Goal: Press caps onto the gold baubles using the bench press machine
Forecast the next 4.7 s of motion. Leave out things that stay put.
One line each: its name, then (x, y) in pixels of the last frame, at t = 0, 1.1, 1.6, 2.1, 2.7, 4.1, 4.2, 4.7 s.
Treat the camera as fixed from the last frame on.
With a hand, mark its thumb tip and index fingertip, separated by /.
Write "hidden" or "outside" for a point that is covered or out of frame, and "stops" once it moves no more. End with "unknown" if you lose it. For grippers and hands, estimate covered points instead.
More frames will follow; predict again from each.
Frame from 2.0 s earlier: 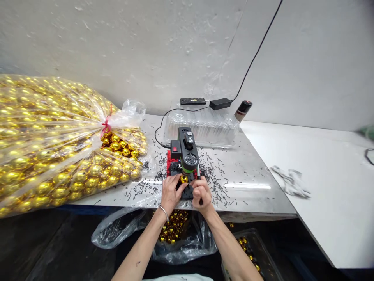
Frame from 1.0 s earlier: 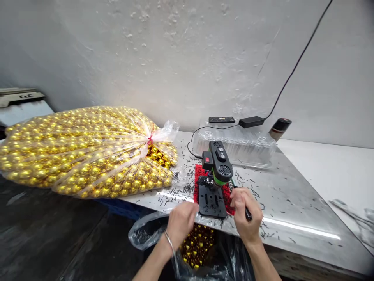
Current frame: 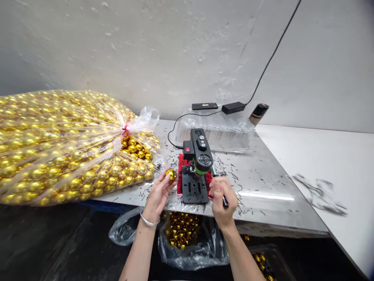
black press lever handle: (224, 201) (222, 205) (218, 206) (222, 205) (224, 203) (223, 203) (225, 201) (228, 198)
gold bauble: (171, 175) (195, 184) (196, 184) (196, 185) hidden hidden hidden hidden
left hand: (169, 175)/(170, 169) (196, 186)/(195, 179) (196, 187)/(195, 179) (197, 186)/(195, 179) (180, 212)/(184, 202) (179, 182)/(180, 177) (178, 182)/(180, 177) (185, 179)/(183, 174)
right hand: (216, 185)/(212, 197) (214, 190)/(208, 198) (213, 195)/(207, 201) (216, 190)/(211, 199) (216, 186)/(211, 197) (216, 187)/(211, 198) (217, 185)/(212, 197) (218, 180)/(214, 194)

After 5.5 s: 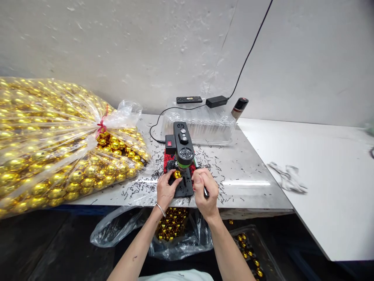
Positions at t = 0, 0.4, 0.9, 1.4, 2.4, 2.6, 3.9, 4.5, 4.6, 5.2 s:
black press lever handle: (206, 192) (205, 193) (204, 194) (200, 198) (208, 187) (206, 192) (204, 194) (203, 196) (200, 197) (197, 197)
gold bauble: (177, 174) (180, 175) (181, 177) (181, 178) (177, 194) (178, 228) hidden hidden hidden hidden
gold bauble: hidden hidden hidden hidden hidden hidden (173, 176) (181, 178) stops
left hand: (179, 178)/(177, 170) (181, 179)/(179, 172) (181, 180)/(178, 175) (181, 181)/(178, 175) (178, 199)/(175, 191) (177, 230)/(180, 217) (175, 176)/(172, 172) (182, 180)/(180, 173) stops
right hand: (197, 177)/(193, 189) (198, 177)/(193, 189) (197, 179)/(192, 190) (196, 186)/(190, 193) (199, 171)/(195, 185) (198, 176)/(195, 188) (197, 179)/(192, 190) (196, 182)/(191, 191) (195, 184)/(191, 193) (193, 188)/(188, 193)

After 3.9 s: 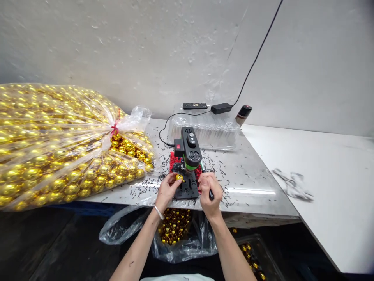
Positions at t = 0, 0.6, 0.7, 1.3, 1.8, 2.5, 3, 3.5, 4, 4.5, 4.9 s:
black press lever handle: (211, 194) (210, 196) (208, 198) (203, 198) (215, 189) (213, 192) (213, 192) (212, 193) (212, 194) (206, 198) (204, 198)
gold bauble: (179, 178) (186, 180) (186, 180) (187, 180) (183, 215) hidden hidden hidden hidden hidden hidden
gold bauble: hidden hidden hidden hidden hidden hidden (157, 168) (179, 178) (186, 180) stops
left hand: (181, 178)/(178, 174) (188, 182)/(186, 176) (188, 183)/(186, 175) (189, 183)/(186, 175) (184, 217)/(183, 203) (153, 168)/(153, 167) (155, 166)/(157, 159) (183, 179)/(182, 171) (188, 183)/(186, 175) stops
right hand: (204, 180)/(200, 190) (203, 183)/(199, 192) (203, 185)/(198, 193) (200, 189)/(195, 194) (207, 172)/(203, 184) (206, 176)/(200, 187) (205, 177)/(200, 188) (205, 179)/(200, 189) (205, 179)/(201, 190) (203, 187)/(197, 194) (201, 186)/(197, 193)

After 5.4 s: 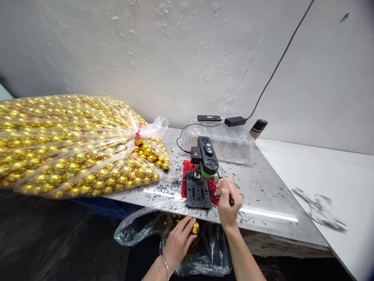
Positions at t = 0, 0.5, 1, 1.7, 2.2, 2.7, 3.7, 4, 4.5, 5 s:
black press lever handle: (231, 200) (229, 202) (228, 202) (231, 201) (221, 210) (232, 199) (228, 204) stops
gold bauble: hidden hidden (177, 181) (198, 189) (199, 190) (198, 189) hidden hidden hidden hidden
gold bauble: hidden hidden hidden hidden hidden hidden hidden (157, 163) (190, 188) (195, 186)
left hand: (196, 234)/(197, 220) (166, 167)/(168, 166) (177, 179)/(176, 176) (199, 192)/(198, 185) (200, 192)/(198, 185) (199, 192)/(196, 185) (170, 163)/(169, 163) (164, 161)/(160, 157) (193, 185)/(190, 181) (195, 188)/(194, 181)
right hand: (223, 183)/(218, 194) (221, 186)/(216, 196) (222, 186)/(217, 197) (223, 186)/(219, 198) (218, 199)/(212, 204) (224, 184)/(219, 195) (221, 188)/(215, 197) stops

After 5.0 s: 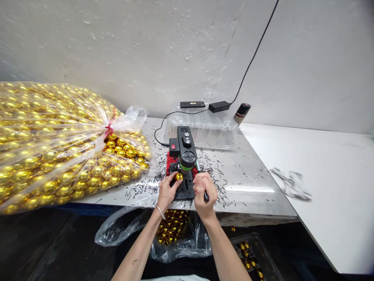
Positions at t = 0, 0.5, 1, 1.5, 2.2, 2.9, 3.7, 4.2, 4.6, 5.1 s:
black press lever handle: (206, 196) (204, 198) (201, 200) (212, 187) (208, 194) (207, 194) (202, 200) (201, 200) (209, 191) (207, 194)
gold bauble: (179, 177) (183, 180) (183, 180) (180, 189) hidden hidden hidden hidden hidden hidden
gold bauble: hidden hidden hidden hidden hidden (176, 177) (183, 180) (183, 180) (179, 214) hidden
left hand: (179, 179)/(178, 173) (184, 182)/(183, 175) (184, 183)/(183, 176) (183, 194)/(181, 184) (151, 164)/(148, 169) (178, 179)/(176, 172) (185, 183)/(183, 176) (185, 182)/(183, 176) (180, 219)/(182, 204) (150, 163)/(148, 168)
right hand: (200, 181)/(194, 189) (199, 184)/(193, 193) (197, 190)/(192, 196) (203, 172)/(197, 182) (200, 177)/(195, 188) (200, 179)/(195, 190) (197, 188)/(192, 195) (198, 186)/(193, 194) (201, 173)/(197, 185) (200, 177)/(195, 189)

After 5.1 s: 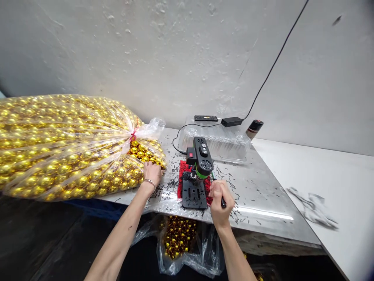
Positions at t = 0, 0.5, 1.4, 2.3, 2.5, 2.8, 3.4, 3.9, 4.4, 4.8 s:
black press lever handle: (223, 202) (221, 203) (222, 203) (219, 208) (216, 208) (213, 208) (226, 200) (222, 203) stops
gold bauble: hidden (160, 169) (188, 186) (195, 189) (195, 189) (195, 189) (193, 221) hidden hidden hidden
left hand: (165, 169)/(162, 174) (165, 168)/(161, 164) (192, 188)/(187, 180) (196, 192)/(195, 185) (196, 192)/(195, 185) (196, 192)/(194, 185) (194, 224)/(195, 208) (164, 165)/(163, 165) unknown
right hand: (216, 186)/(211, 196) (215, 188)/(210, 197) (216, 187)/(211, 196) (212, 194)/(208, 202) (213, 197)/(207, 203) (210, 199)/(204, 204) (218, 183)/(213, 195) (216, 187)/(210, 197) stops

